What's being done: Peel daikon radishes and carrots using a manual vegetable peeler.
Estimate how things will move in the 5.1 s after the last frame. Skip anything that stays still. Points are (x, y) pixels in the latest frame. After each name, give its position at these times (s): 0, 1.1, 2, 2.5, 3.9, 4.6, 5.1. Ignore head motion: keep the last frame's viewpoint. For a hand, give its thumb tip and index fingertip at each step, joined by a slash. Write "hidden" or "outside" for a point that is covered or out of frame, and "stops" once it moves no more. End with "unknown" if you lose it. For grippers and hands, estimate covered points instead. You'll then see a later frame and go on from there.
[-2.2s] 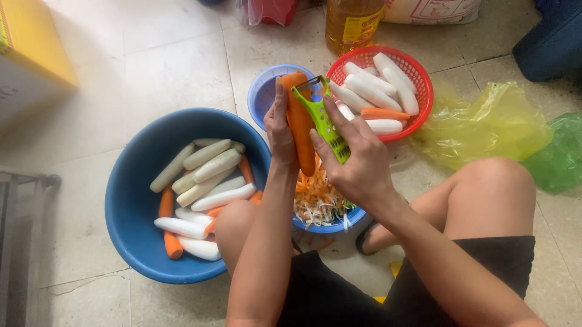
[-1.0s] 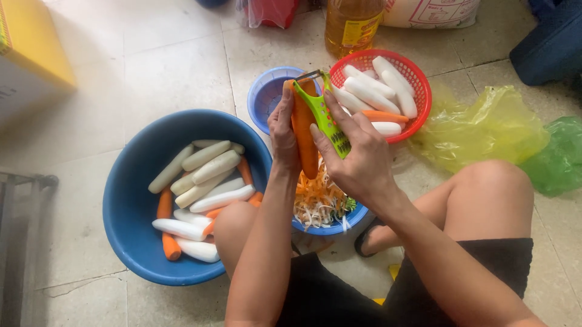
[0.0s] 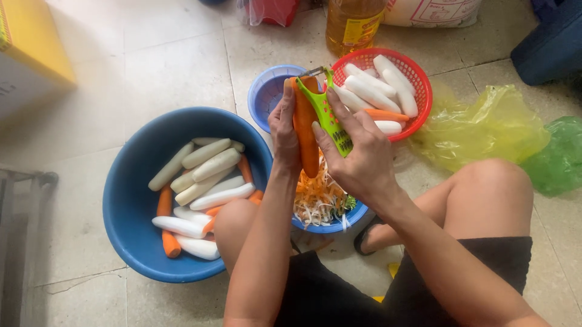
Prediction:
green vegetable peeler: (326, 114) (322, 125) (325, 117) (334, 163) (351, 169) (329, 175) (321, 173)
large orange carrot: (305, 125) (303, 124) (303, 127) (291, 117) (190, 213) (211, 231) (211, 231)
long slender daikon radish: (202, 186) (202, 186) (202, 186) (202, 186) (202, 186) (198, 180) (177, 177)
left hand: (284, 92)/(308, 84) (284, 91)/(296, 76) (284, 92)/(303, 75) (259, 81)/(299, 88) (200, 197)/(192, 192) (191, 192)/(166, 187) (180, 176)/(165, 170)
right hand: (317, 133)/(332, 88) (316, 148)/(327, 106) (315, 136)/(329, 93) (330, 179)/(336, 139) (348, 183)/(354, 161) (329, 189)/(331, 165) (321, 188)/(321, 161)

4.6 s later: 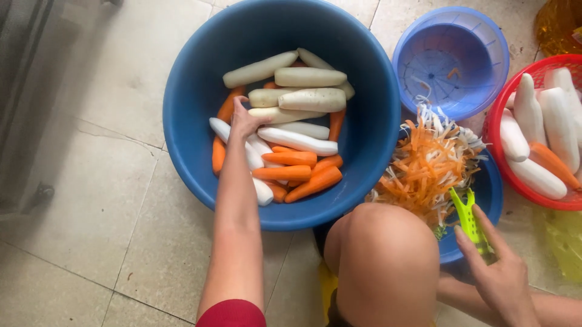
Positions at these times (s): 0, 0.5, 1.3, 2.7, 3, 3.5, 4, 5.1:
green vegetable peeler: (468, 221) (480, 225) outside outside outside outside outside outside
long slender daikon radish: (284, 114) (291, 114) (575, 207) outside outside outside outside outside
left hand: (269, 121)/(245, 100) (290, 113)/(274, 93) (570, 119)/outside outside outside outside outside outside
right hand: (459, 238)/(476, 209) (469, 244)/(488, 208) outside outside outside outside outside outside

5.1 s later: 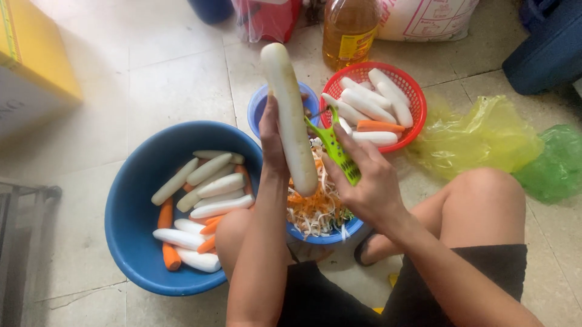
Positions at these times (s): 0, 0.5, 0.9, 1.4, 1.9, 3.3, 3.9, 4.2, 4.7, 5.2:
green vegetable peeler: (335, 147) (332, 92) (328, 207) (325, 117) (327, 100) (335, 160) (320, 112) (337, 210) (330, 100) (328, 201)
long slender daikon radish: (290, 119) (308, 131) (266, 107) (297, 123) (303, 128) (279, 119) (302, 129) (262, 112) (307, 133) (276, 111)
left hand: (266, 95)/(295, 90) (293, 111)/(313, 105) (241, 90)/(267, 80) (276, 104)/(295, 93) (288, 106)/(299, 88) (249, 96)/(283, 93) (285, 107)/(297, 92) (230, 94)/(263, 87) (290, 109)/(306, 99) (253, 90)/(274, 87)
right hand: (326, 164)/(337, 122) (322, 112)/(337, 68) (325, 226)/(326, 187) (317, 137)/(330, 93) (315, 125)/(328, 78) (330, 179)/(338, 139) (314, 135)/(325, 89) (335, 228)/(336, 190) (320, 121)/(335, 77) (325, 222)/(328, 182)

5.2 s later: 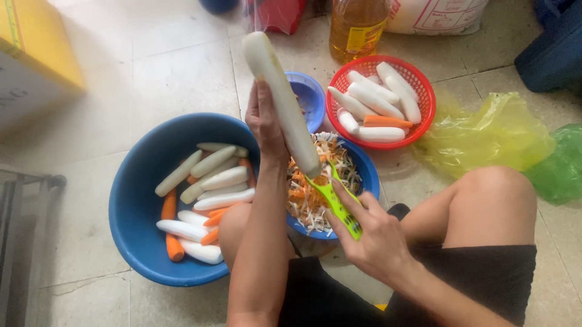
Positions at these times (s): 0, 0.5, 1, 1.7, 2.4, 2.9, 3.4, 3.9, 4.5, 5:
green vegetable peeler: (334, 198) (339, 135) (354, 103) (341, 209) (338, 96) (350, 208) (332, 103) (323, 136) (334, 143) (331, 111)
long slender daikon radish: (283, 104) (300, 120) (309, 131) (276, 107) (314, 133) (268, 111) (311, 132) (304, 125) (300, 129) (311, 137)
left hand: (260, 81)/(282, 79) (277, 95)/(298, 89) (291, 102)/(313, 96) (246, 81)/(272, 76) (298, 103)/(315, 95) (232, 84)/(262, 70) (289, 103)/(310, 96) (287, 97)/(304, 92) (272, 95)/(302, 94) (291, 101)/(312, 97)
right hand: (329, 219)/(334, 178) (328, 156)/(339, 113) (342, 116)/(361, 76) (337, 227)/(340, 190) (327, 116)/(344, 70) (345, 226)/(347, 188) (320, 124)/(336, 80) (321, 161)/(327, 117) (327, 163)/(338, 122) (320, 136)/(333, 90)

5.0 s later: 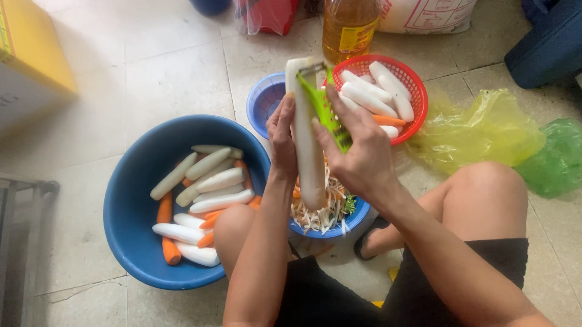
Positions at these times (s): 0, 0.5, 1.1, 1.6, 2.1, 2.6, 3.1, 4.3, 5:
green vegetable peeler: (325, 107) (341, 189) (322, 97) (325, 198) (322, 122) (340, 208) (328, 188) (324, 184) (322, 112)
long slender daikon radish: (306, 134) (264, 110) (303, 134) (271, 110) (295, 125) (261, 109) (269, 108) (283, 115) (301, 139)
left hand: (285, 98)/(306, 95) (225, 87)/(255, 84) (282, 102)/(301, 95) (241, 83)/(268, 81) (269, 96)/(289, 88) (231, 83)/(246, 71) (242, 82)/(243, 67) (257, 86)/(282, 83) (278, 101)/(301, 97)
right hand: (315, 132)/(326, 86) (341, 206)/(343, 168) (313, 119)/(327, 73) (325, 221)/(326, 181) (314, 141)/(326, 98) (335, 227)/(336, 189) (328, 208)/(328, 170) (323, 205)/(326, 162) (313, 135)/(327, 90)

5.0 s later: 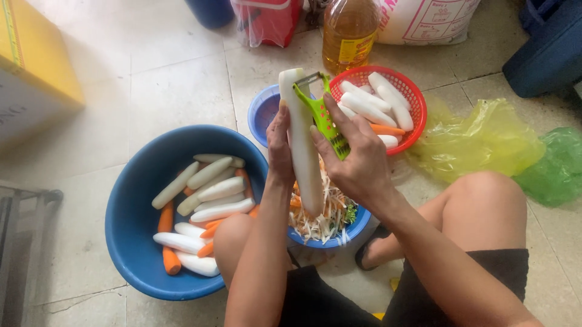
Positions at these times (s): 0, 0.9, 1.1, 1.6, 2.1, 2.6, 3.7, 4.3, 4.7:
green vegetable peeler: (322, 115) (339, 182) (324, 135) (313, 146) (346, 193) (348, 184) (323, 179) (341, 153) (357, 138)
long slender daikon radish: (302, 143) (271, 125) (293, 136) (295, 131) (255, 119) (166, 201) (226, 187) stops
thick tapered daikon radish: (222, 189) (222, 189) (222, 189) (222, 189) (222, 189) (222, 189) (201, 160) (282, 128) (319, 145)
left hand: (279, 105)/(303, 101) (237, 96)/(268, 92) (265, 103)/(293, 102) (275, 98)/(297, 96) (220, 99)/(246, 93) (167, 183)/(152, 186) (214, 171)/(198, 154) (256, 100)/(291, 95) (298, 112)/(329, 105)
right hand: (314, 138)/(327, 94) (335, 201)/(340, 162) (316, 155)/(326, 113) (313, 165)/(319, 122) (344, 207)/(348, 177) (346, 196)/(351, 176) (323, 192)/(325, 170) (337, 175)/(342, 138) (349, 158)/(362, 119)

